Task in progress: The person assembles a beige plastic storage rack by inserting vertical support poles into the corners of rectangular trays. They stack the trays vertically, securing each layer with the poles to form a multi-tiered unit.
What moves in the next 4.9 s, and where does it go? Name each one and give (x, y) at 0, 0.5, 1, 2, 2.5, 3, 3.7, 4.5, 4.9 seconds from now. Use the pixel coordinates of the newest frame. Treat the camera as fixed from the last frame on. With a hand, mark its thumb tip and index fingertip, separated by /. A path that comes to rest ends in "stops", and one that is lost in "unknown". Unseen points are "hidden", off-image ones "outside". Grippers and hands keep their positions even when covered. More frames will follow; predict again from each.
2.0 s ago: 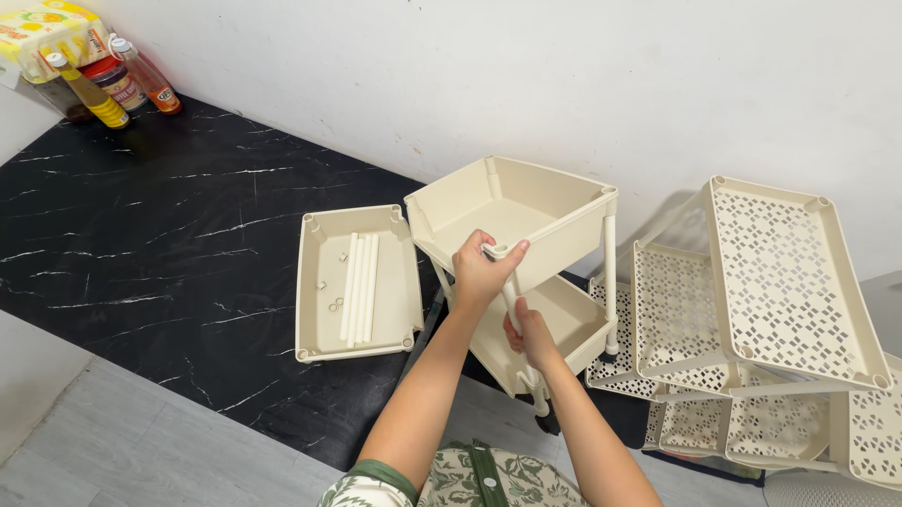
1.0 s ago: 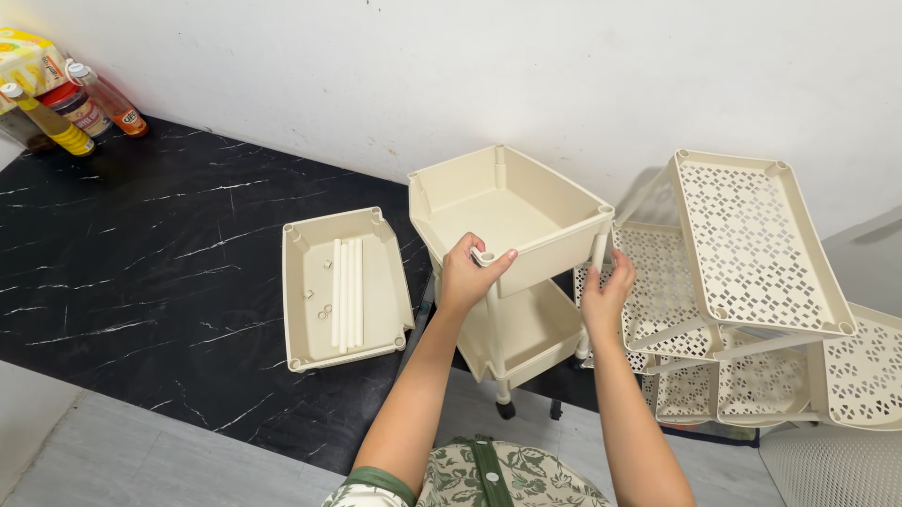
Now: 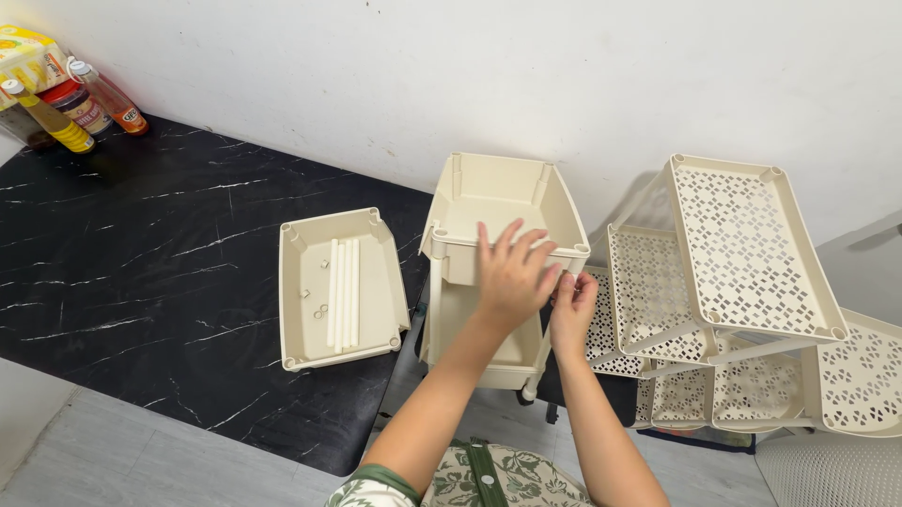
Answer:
beige plastic tray: (503, 214) (509, 213) (508, 212) (512, 214) (510, 214) (506, 221) (515, 243) (527, 248) (526, 252)
beige wheeled rack base with poles: (486, 338) (485, 333) (481, 332) (486, 336) (483, 332) (484, 335) (481, 347) (497, 337) (473, 322)
left hand: (556, 267)/(550, 245) (587, 268)/(565, 252) (588, 265)/(567, 255) (594, 258)/(571, 250) (586, 265)/(566, 254) (551, 285)/(556, 263) (461, 279)/(437, 254) (482, 295)/(426, 277) (539, 326)/(474, 306)
right hand: (568, 277)/(570, 274) (558, 288)/(570, 276) (555, 290)/(549, 295) (572, 291)/(554, 317) (581, 295)/(556, 315) (581, 290)/(571, 284) (615, 303)/(582, 305) (555, 320)/(567, 311) (553, 312)/(555, 306)

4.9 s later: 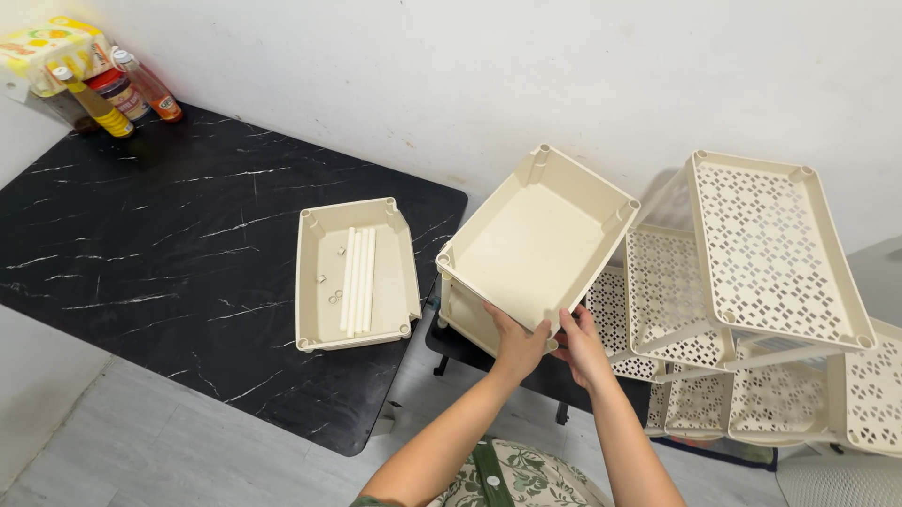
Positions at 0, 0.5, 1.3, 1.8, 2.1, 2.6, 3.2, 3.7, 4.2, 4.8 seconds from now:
beige plastic tray: (538, 248) (541, 251) (554, 258) (542, 270) (541, 277) (552, 280) (554, 258) (541, 253) (529, 241) (534, 244)
beige wheeled rack base with poles: (482, 317) (485, 320) (516, 334) (497, 332) (489, 332) (496, 324) (502, 321) (506, 332) (491, 327) (500, 331)
left hand: (548, 323)/(484, 301) (505, 323)/(465, 289) (469, 302)/(462, 274) (453, 276)/(437, 254) (445, 271)/(423, 243) (492, 289)/(483, 272) (501, 260)/(483, 230) (484, 273)/(476, 263) (465, 284)/(455, 270) (458, 275)/(453, 263)
right hand: (564, 309)/(566, 304) (588, 298)/(593, 290) (583, 321)/(579, 309) (543, 327)/(540, 317) (522, 327)/(524, 320) (513, 313)/(518, 296) (593, 352)/(574, 323) (542, 340)/(541, 331) (508, 321)/(508, 314) (591, 328)/(590, 319)

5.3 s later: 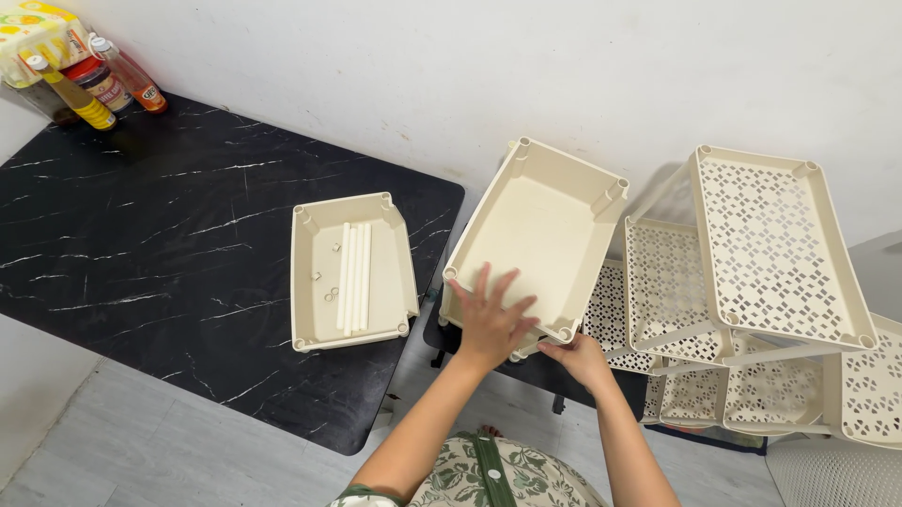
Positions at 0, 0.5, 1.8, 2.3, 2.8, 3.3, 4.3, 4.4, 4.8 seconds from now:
beige plastic tray: (537, 239) (539, 232) (507, 208) (493, 214) (497, 216) (500, 216) (495, 219) stops
beige wheeled rack base with poles: (496, 324) (487, 314) (511, 335) (512, 341) (512, 344) stops
left hand: (535, 319)/(531, 301) (556, 323)/(546, 312) (562, 237)/(529, 228) (548, 229)/(517, 225) (553, 234)/(523, 226) (559, 233)/(528, 228) (555, 228)/(526, 222) stops
right hand: (542, 347)/(547, 344) (550, 332)/(555, 332) (560, 279)/(551, 300) (559, 271)/(547, 300) (564, 277)/(545, 290) (562, 267)/(553, 281) (559, 277)/(551, 303) (563, 276)/(551, 302) (572, 271)/(556, 305)

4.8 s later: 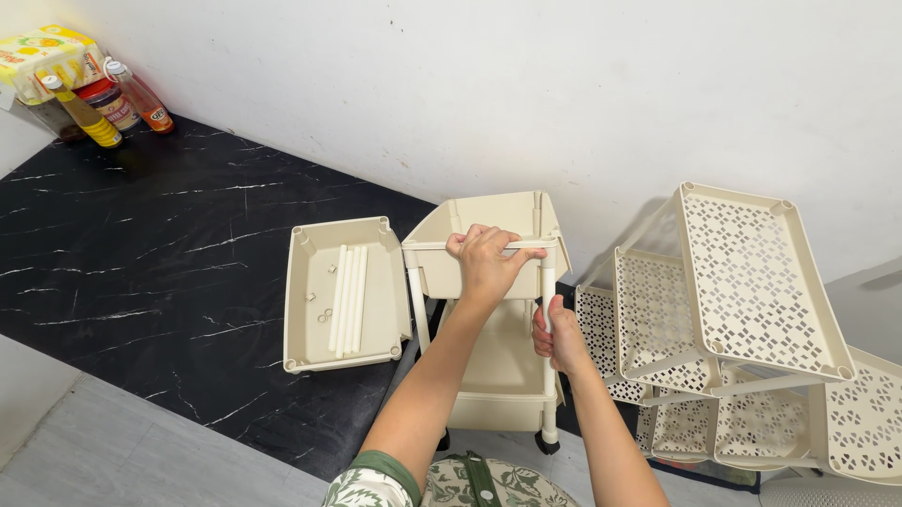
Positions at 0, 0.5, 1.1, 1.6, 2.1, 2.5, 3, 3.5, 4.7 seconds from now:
beige plastic tray: (486, 241) (485, 243) (488, 243) (488, 248) (492, 250) (503, 250) (499, 252) (495, 249) (506, 240)
left hand: (545, 254)/(516, 244) (542, 252)/(513, 243) (546, 250)/(518, 245) (546, 251)/(517, 247) (546, 255)/(523, 243) (542, 286)/(523, 229) (509, 297)/(546, 239) (502, 292)/(543, 239) (521, 287)/(562, 253)
right hand: (561, 295)/(546, 328) (554, 298)/(533, 314) (549, 294)/(541, 313) (560, 290)/(548, 323) (563, 293)/(545, 324) (578, 292)/(558, 320) (574, 302)/(550, 333) (553, 301)/(544, 329) (595, 293)/(562, 322)

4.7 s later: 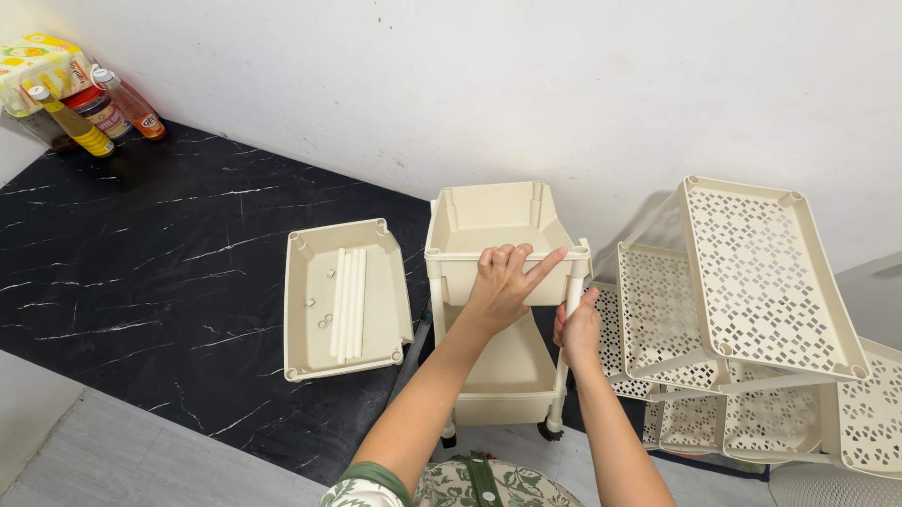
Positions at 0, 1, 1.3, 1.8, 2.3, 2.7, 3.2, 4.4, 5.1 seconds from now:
beige plastic tray: (505, 239) (505, 235) (507, 237) (503, 237) (502, 235) (506, 234) (507, 238) (512, 243) (526, 259)
beige wheeled rack base with poles: (503, 363) (505, 357) (506, 355) (499, 358) (502, 356) (502, 357) (498, 360) (499, 361) (524, 362)
left hand: (522, 286)/(562, 252) (524, 280)/(564, 250) (525, 280)/(567, 251) (519, 290)/(559, 243) (519, 291)/(557, 241) (522, 285)/(561, 241) (521, 295)/(562, 238) (534, 308)/(574, 253) (507, 321)/(491, 306)
right hand: (598, 289)/(565, 319) (568, 291)/(568, 300) (572, 290)/(560, 306) (585, 283)/(564, 318) (566, 298)/(565, 302) (569, 290)/(559, 300) (584, 287)/(562, 316) (571, 303)/(567, 325) (607, 304)/(597, 325)

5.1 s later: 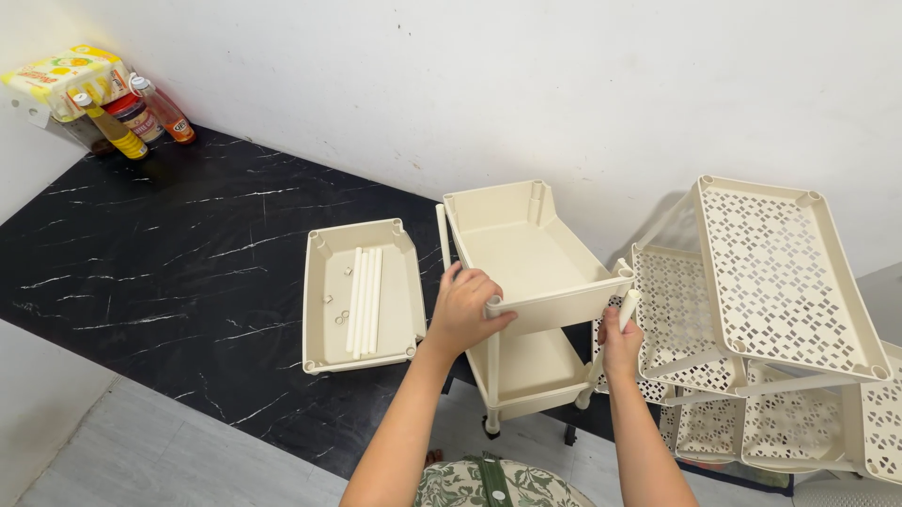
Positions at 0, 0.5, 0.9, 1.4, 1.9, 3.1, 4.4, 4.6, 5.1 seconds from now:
beige plastic tray: (528, 258) (519, 250) (501, 250) (492, 251) (491, 247) (491, 248) (538, 231) (560, 245) (547, 257)
beige wheeled rack base with poles: (528, 363) (533, 352) (530, 348) (526, 353) (527, 353) (524, 354) (515, 339) (509, 337) (497, 324)
left hand: (510, 318)/(494, 303) (545, 310)/(523, 294) (561, 295)/(528, 281) (546, 263)/(523, 282) (539, 263)/(513, 282) (543, 259)/(523, 277) (549, 259)/(530, 270) (559, 284)/(535, 292) (541, 334)/(523, 329)
right hand: (612, 307)/(602, 328) (572, 319)/(585, 310) (542, 330)/(540, 333) (539, 321)/(540, 320) (533, 315)/(535, 338) (535, 313)/(539, 329) (550, 343)/(554, 353) (560, 344)/(563, 347) (580, 353)/(592, 337)

